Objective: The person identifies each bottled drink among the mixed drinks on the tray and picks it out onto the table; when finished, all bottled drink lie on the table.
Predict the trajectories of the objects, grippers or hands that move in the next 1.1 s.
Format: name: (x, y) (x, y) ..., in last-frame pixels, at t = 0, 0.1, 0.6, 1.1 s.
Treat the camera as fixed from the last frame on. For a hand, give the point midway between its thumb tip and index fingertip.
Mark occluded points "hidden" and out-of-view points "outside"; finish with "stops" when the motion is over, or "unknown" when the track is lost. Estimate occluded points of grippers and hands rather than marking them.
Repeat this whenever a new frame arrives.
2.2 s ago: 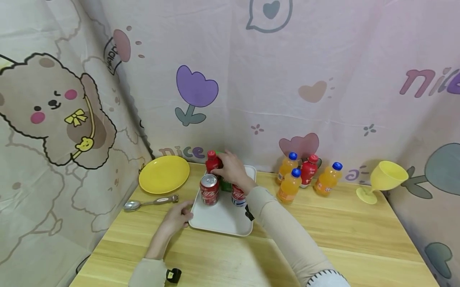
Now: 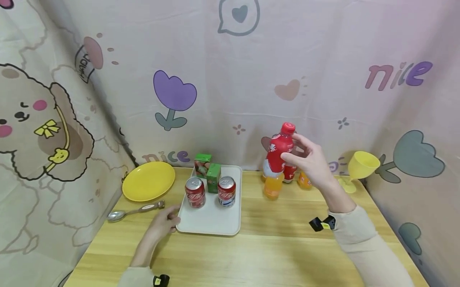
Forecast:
red drink bottle: (279, 151) (285, 153) (306, 165) (303, 181)
right hand: (281, 143) (288, 144) (309, 157) (305, 175)

